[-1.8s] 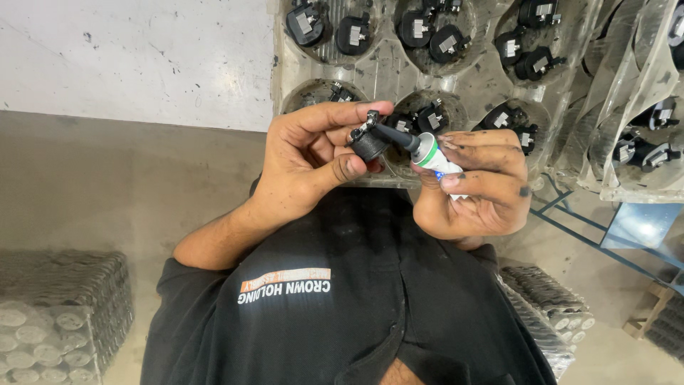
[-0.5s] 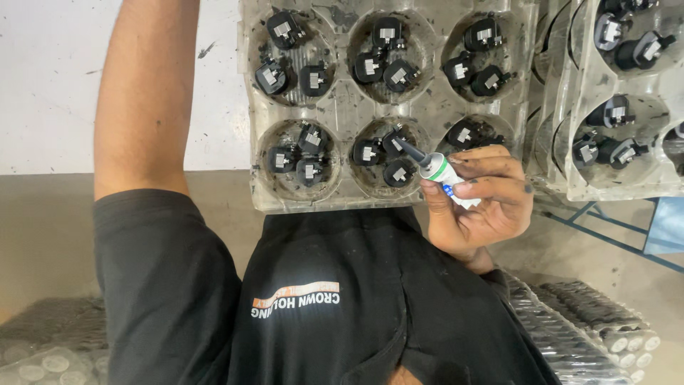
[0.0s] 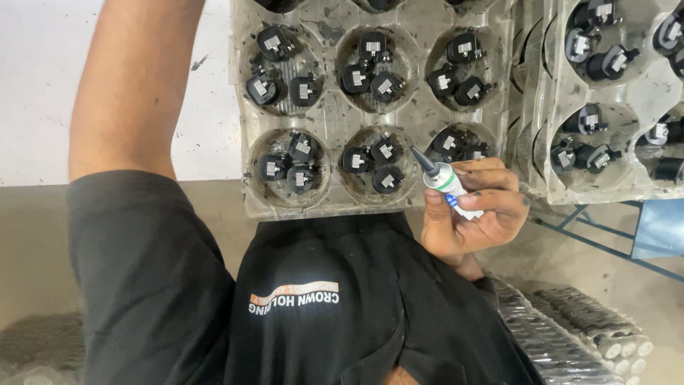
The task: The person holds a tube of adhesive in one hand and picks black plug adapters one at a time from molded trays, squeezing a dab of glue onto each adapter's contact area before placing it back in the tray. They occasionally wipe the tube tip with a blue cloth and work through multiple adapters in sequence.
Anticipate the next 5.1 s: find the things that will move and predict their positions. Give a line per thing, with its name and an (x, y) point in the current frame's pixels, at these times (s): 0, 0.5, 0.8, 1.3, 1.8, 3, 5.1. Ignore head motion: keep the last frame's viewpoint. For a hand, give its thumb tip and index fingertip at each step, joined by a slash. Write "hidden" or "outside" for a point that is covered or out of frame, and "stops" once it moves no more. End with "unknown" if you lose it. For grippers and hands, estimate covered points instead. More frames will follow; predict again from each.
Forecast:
white adhesive tube with black nozzle: (445, 181) (429, 168) (402, 178) (387, 189) (384, 187) (398, 181) (427, 147)
black plug adapter: hidden (303, 39) (321, 163) (322, 161) (321, 162) (329, 166) hidden
right hand: (429, 189)/(472, 197) (409, 174)/(452, 188) (383, 187)/(425, 197) (378, 185)/(405, 207) (390, 187)/(402, 205) (380, 184)/(419, 195) (405, 155)/(459, 164)

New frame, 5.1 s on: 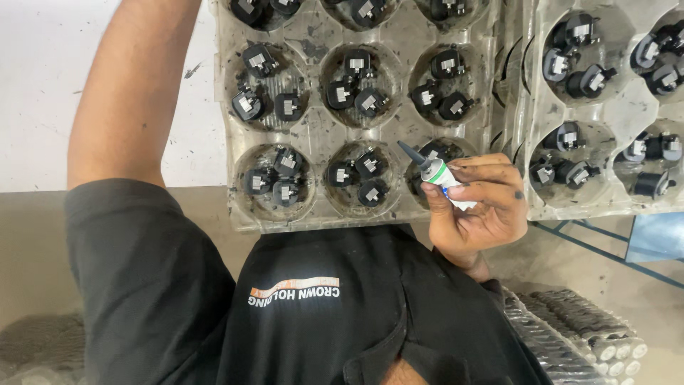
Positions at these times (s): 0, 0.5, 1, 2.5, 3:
white adhesive tube with black nozzle: (438, 174) (435, 168) (449, 164) (395, 195) (404, 189)
black plug adapter: hidden hidden (331, 35) (341, 169) (344, 171)
right hand: (421, 180)/(461, 188) (417, 170)/(457, 181) (435, 172)/(477, 185) (387, 197)/(409, 212) (391, 195)/(427, 205)

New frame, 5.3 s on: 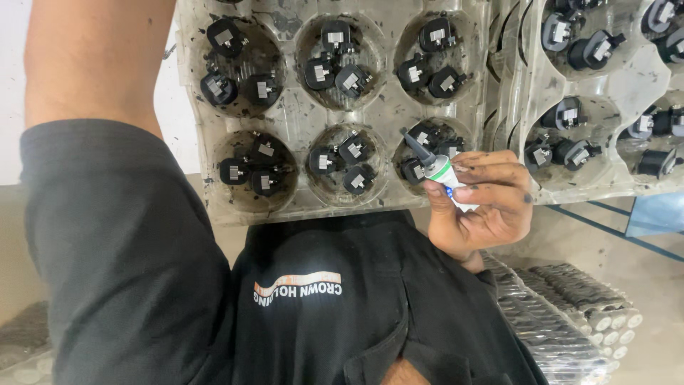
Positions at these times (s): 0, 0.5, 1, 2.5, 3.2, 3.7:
white adhesive tube with black nozzle: (441, 171) (434, 174) (424, 167) (344, 199) (352, 195) (357, 193)
black plug adapter: hidden hidden hidden (277, 172) (293, 167) (302, 182)
right hand: (424, 181)/(466, 192) (417, 183)/(461, 192) (405, 175)/(447, 190) (333, 197)/(363, 209) (337, 201)/(373, 205) (340, 197)/(381, 203)

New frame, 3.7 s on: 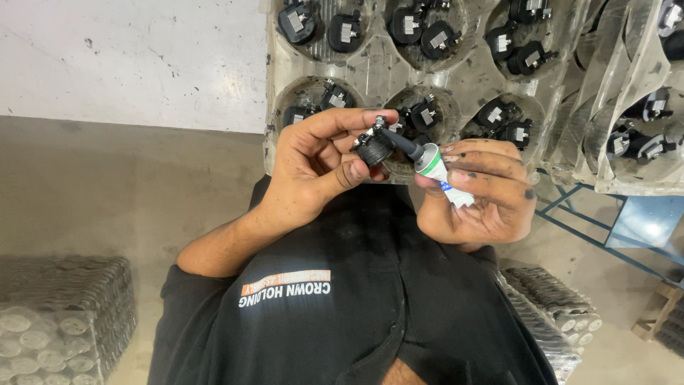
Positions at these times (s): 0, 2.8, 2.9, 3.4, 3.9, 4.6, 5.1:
white adhesive tube with black nozzle: (432, 164) (506, 161) (492, 160) (437, 154) (426, 159) (427, 159) (447, 154)
black plug adapter: hidden outside (412, 6) (359, 112) (369, 119) (368, 114) (385, 126)
left hand: (362, 162)/(374, 122) outside (392, 23)/outside (369, 132)/(345, 89) (373, 132)/(371, 90) (373, 131)/(368, 88) (379, 151)/(386, 100)
right hand: (409, 167)/(461, 177) (498, 169)/(544, 174) (476, 172)/(529, 170) (418, 167)/(464, 163) (408, 159)/(454, 168) (410, 159)/(452, 171) (428, 159)/(475, 163)

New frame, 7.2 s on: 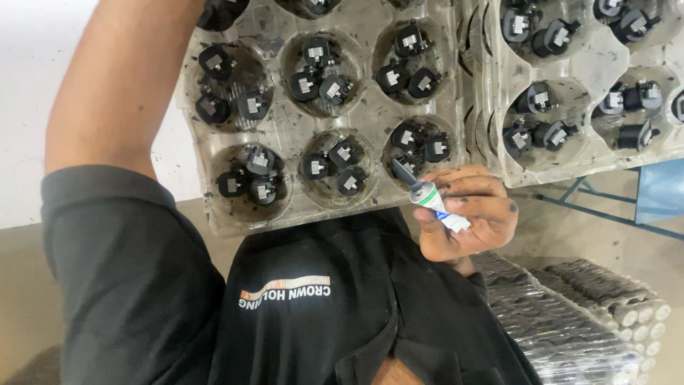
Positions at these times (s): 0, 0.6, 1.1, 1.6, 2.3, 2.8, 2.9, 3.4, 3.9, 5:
white adhesive tube with black nozzle: (429, 197) (442, 195) (415, 179) (386, 200) (388, 203) (377, 202) (385, 190) (382, 199) (380, 200) (513, 189)
black plug adapter: hidden hidden (355, 91) (322, 172) (323, 174) (324, 169) (323, 177) (331, 188) (329, 188) hidden
right hand: (415, 209)/(456, 201) (430, 206)/(474, 200) (397, 198)/(443, 184) (367, 207)/(407, 202) (380, 209)/(409, 209) (362, 211)/(401, 207) (367, 208)/(410, 201) (365, 209)/(404, 207) (361, 205)/(400, 201) (502, 198)/(540, 197)

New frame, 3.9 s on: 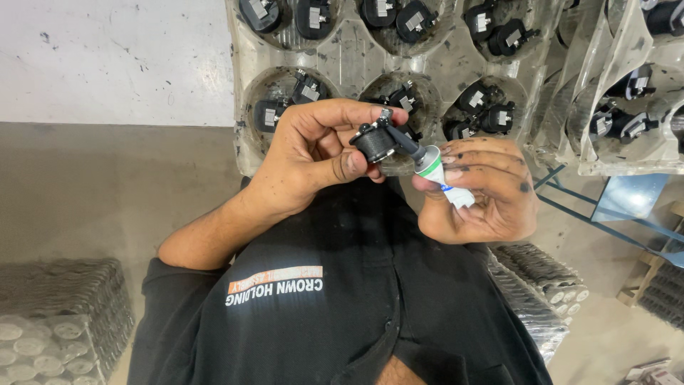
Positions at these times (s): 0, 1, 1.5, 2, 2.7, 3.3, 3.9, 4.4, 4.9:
white adhesive tube with black nozzle: (431, 166) (576, 178) (587, 177) (588, 195) (503, 161) (491, 159) (489, 165) (510, 164) (503, 163)
black plug adapter: hidden hidden hidden hidden (426, 110) (435, 115) (433, 115) (453, 142) (448, 137)
right hand: (405, 168)/(456, 171) (566, 187)/(598, 192) (580, 186)/(614, 191) (581, 200)/(611, 204) (475, 167)/(526, 172) (463, 161)/(517, 170) (466, 160)/(513, 175) (489, 167)/(540, 173) (476, 158)/(528, 172)

